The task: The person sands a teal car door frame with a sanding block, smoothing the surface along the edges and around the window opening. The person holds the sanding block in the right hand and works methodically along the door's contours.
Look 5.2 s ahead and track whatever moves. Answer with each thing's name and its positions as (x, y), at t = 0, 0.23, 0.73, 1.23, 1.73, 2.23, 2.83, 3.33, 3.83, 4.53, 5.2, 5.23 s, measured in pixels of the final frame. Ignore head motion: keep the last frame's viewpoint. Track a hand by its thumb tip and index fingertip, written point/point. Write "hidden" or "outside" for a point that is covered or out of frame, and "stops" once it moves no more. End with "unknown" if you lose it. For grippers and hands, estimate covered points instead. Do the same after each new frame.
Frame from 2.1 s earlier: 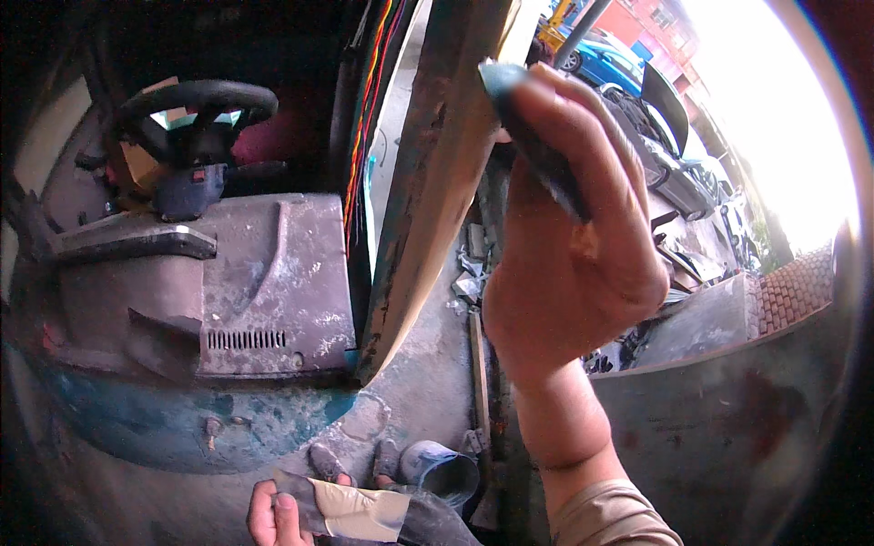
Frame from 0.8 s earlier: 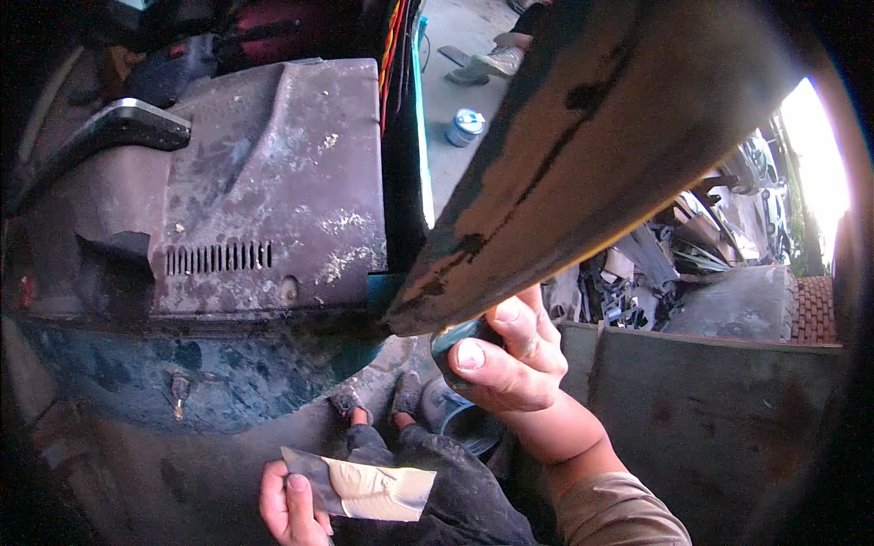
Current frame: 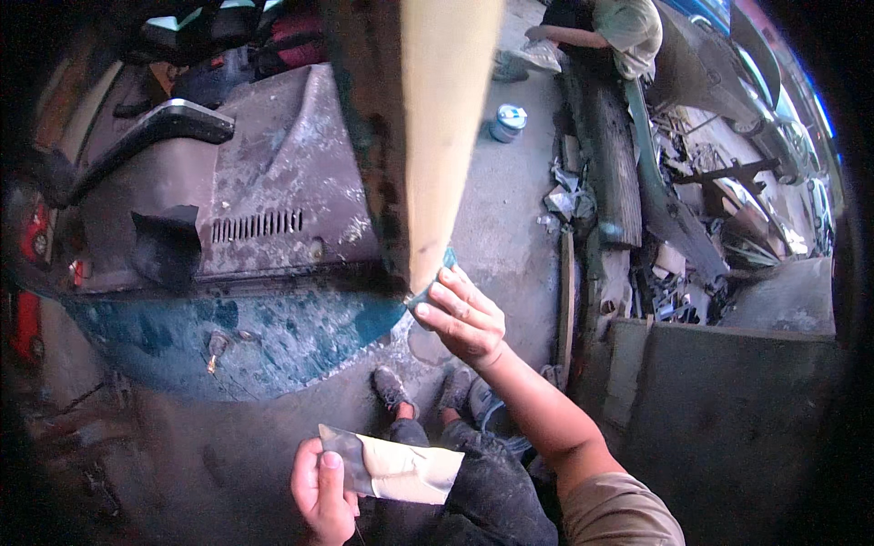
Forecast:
teal rubber spreader: (432, 287) (464, 292) (414, 343) (386, 334) outside (701, 530) outside (435, 307) (432, 295) (441, 290) (452, 291) (452, 291)
metal putty blades with beige filler: (391, 467) (407, 484) (356, 538) outside outside hidden hidden (94, 439) (91, 336) (87, 316) (88, 303) (89, 301)
left hand: (320, 451)/(327, 444) (336, 471)/(344, 456) (261, 523)/(274, 504) (189, 535)/(207, 517) unknown
right hand: (430, 312)/(419, 308) (470, 315)/(457, 306) (422, 339)/(417, 318) (398, 334)/(396, 307) unknown

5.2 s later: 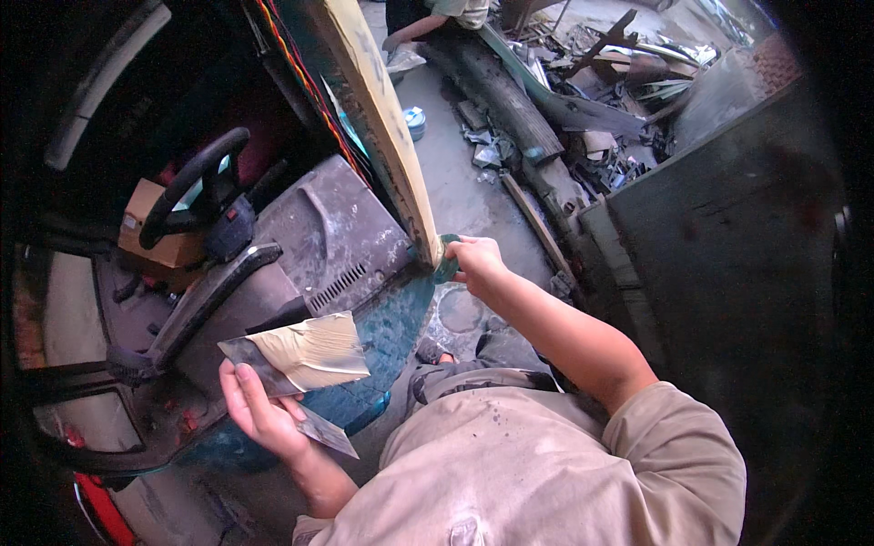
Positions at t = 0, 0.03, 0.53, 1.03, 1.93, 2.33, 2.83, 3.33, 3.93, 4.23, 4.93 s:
teal rubber spreader: (447, 258) (447, 257) (445, 240) (501, 213) (430, 264) (432, 263) (436, 256) (436, 229) (485, 179) (443, 249) (433, 262)
metal putty blades with beige filler: (296, 355) (296, 355) (286, 354) (290, 346) (314, 461) (333, 446) (319, 423) (311, 415) (294, 443) (255, 450) (236, 433)
left hand: (233, 368)/(247, 355) (232, 368)/(247, 355) (225, 364)/(238, 354) (216, 332)/(231, 321) (278, 440)/(220, 402) (288, 439)/(244, 408) (292, 413)/(236, 400) (296, 420)/(240, 403) (251, 418)/(217, 407) (200, 409)/(195, 370) (197, 387)/(184, 356)
right hand: (447, 252)/(439, 244) (447, 251)/(439, 244) (445, 231)/(435, 224) (509, 208)/(499, 193) (428, 255)/(419, 253) (435, 259)/(423, 252) (438, 249)/(428, 246) (435, 224)/(422, 220) (490, 178)/(476, 163) (458, 258)/(446, 243) (448, 276)/(433, 259)

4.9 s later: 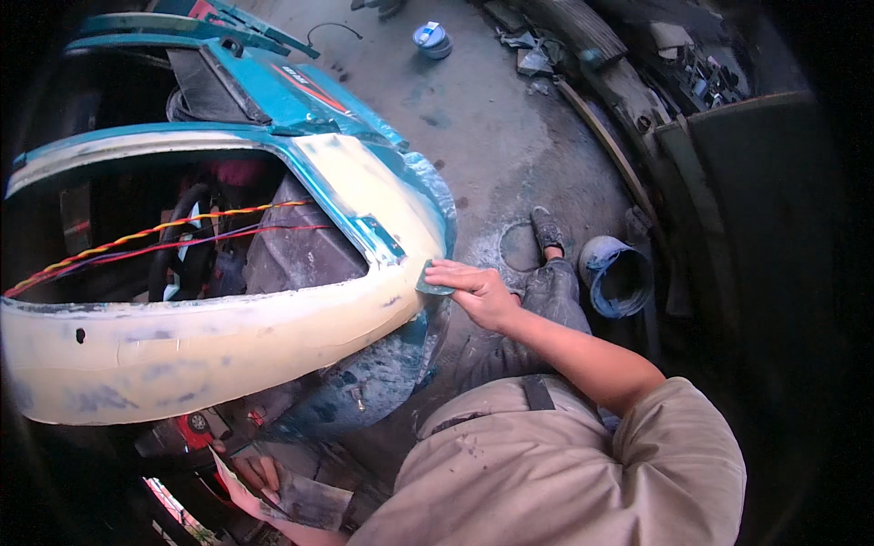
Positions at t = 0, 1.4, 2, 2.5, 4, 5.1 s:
teal rubber spreader: (433, 277) (437, 287) (440, 255) (445, 268) (397, 250) (402, 267)
metal putty blades with beige filler: (254, 491) (269, 486) (276, 485) (288, 486) (335, 486) (314, 498)
left hand: (219, 475)/(210, 441) (226, 464)/(231, 435) (237, 461)/(229, 437) (241, 463)/(243, 443) (289, 485)/(287, 453) (263, 492)/(259, 455)
right hand: (455, 290)/(431, 276) (439, 284)/(427, 268) (447, 250)/(434, 237) (453, 269)/(432, 256) (404, 250)/(399, 240) (409, 266)/(402, 255)

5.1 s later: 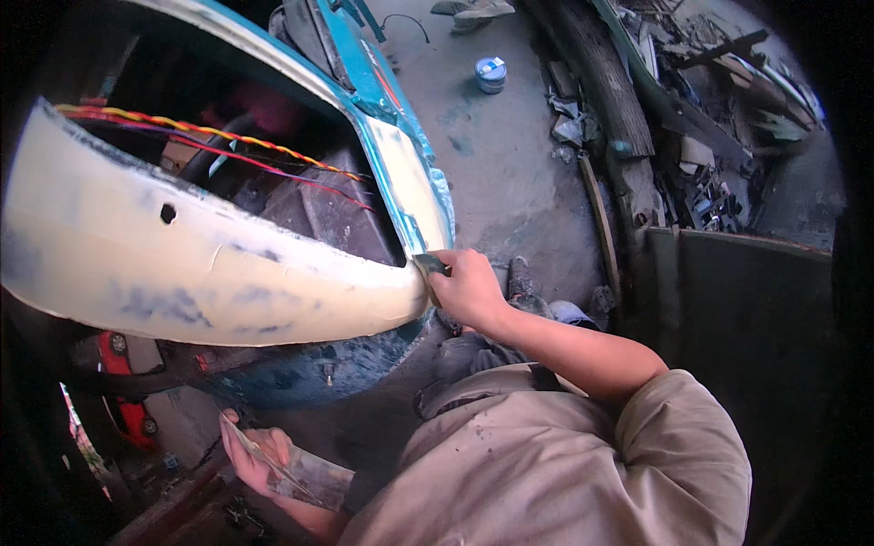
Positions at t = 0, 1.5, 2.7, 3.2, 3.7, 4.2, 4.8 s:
teal rubber spreader: (429, 272) (453, 285) (422, 270) (47, 273) hidden hidden (54, 260)
metal putty blades with beige filler: (277, 461) (269, 460) (293, 400) (291, 384) (271, 423) (309, 422) (303, 409)
left hand: (225, 443)/(229, 404) (223, 464)/(225, 406) (263, 389)/(252, 371) (246, 370)/(247, 350) (230, 429)/(225, 399) (256, 424)/(251, 405) (251, 408)/(245, 389)
right hand: (437, 273)/(430, 261) (456, 282)/(446, 266) (413, 278)/(437, 232) unknown

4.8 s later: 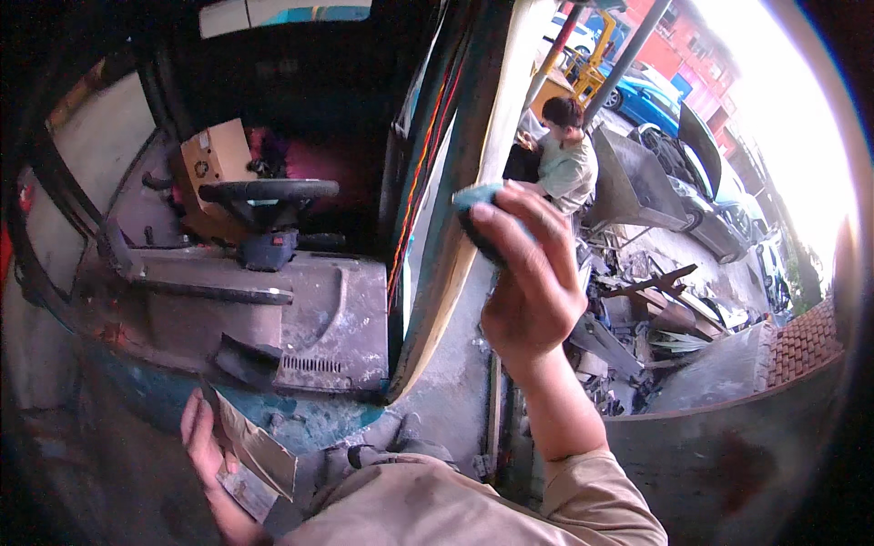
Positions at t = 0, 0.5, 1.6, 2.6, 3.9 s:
teal rubber spreader: (483, 218) (450, 327) (473, 368) (520, 407) (554, 337)
metal putty blades with beige filler: (251, 440) (263, 443) (278, 457) (434, 419) (478, 475)
left hand: (197, 411)/(195, 390) (206, 408)/(204, 386) (213, 413)/(211, 386) (351, 400)/(364, 388) (461, 408)/(465, 423)
right hand: (483, 238)/(481, 206) (452, 340)/(437, 327) (474, 379)/(470, 360) (529, 421)/(499, 393) (571, 323)/(545, 279)

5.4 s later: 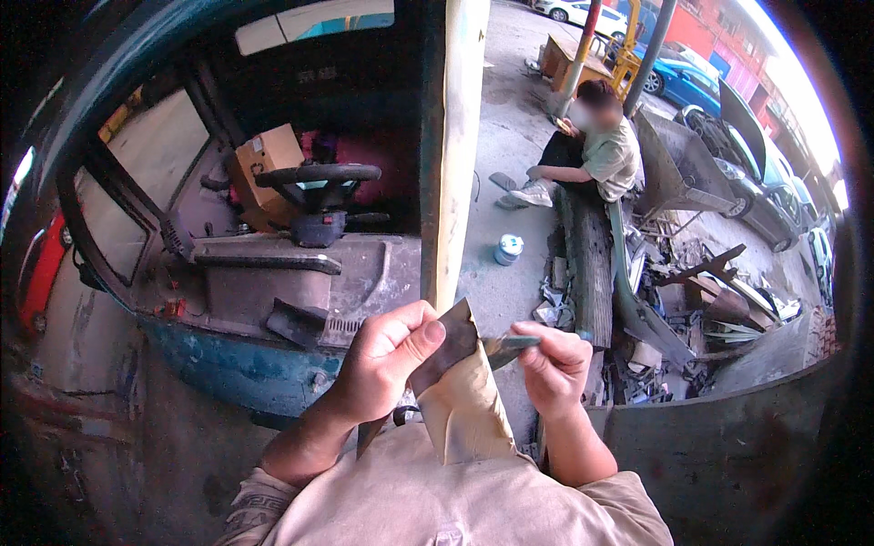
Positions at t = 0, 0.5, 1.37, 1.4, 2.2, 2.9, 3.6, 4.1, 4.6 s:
teal rubber spreader: (508, 349) (543, 301) (533, 293) (532, 293) (495, 339) (529, 311) (495, 329) (483, 320) (492, 209)
metal putty blades with beige filler: (460, 386) (463, 404) (464, 381) (467, 381) (463, 369) (428, 349) (405, 311) (326, 302) (278, 341)
left hand: (438, 322)/(444, 348) (455, 325)/(458, 357) (436, 314)/(441, 341) (438, 315)/(442, 340) (438, 321)/(429, 343) (372, 284)/(382, 310) (351, 276)/(359, 291) (251, 277)/(271, 284) (219, 310)/(232, 312)
right hand: (518, 357)/(514, 328) (580, 300)/(570, 266) (571, 298)/(566, 275) (572, 298)/(567, 274) (521, 343)/(504, 332) (561, 286)/(546, 289) (488, 370)/(475, 346) (499, 338)/(487, 308) (497, 220)/(494, 195)

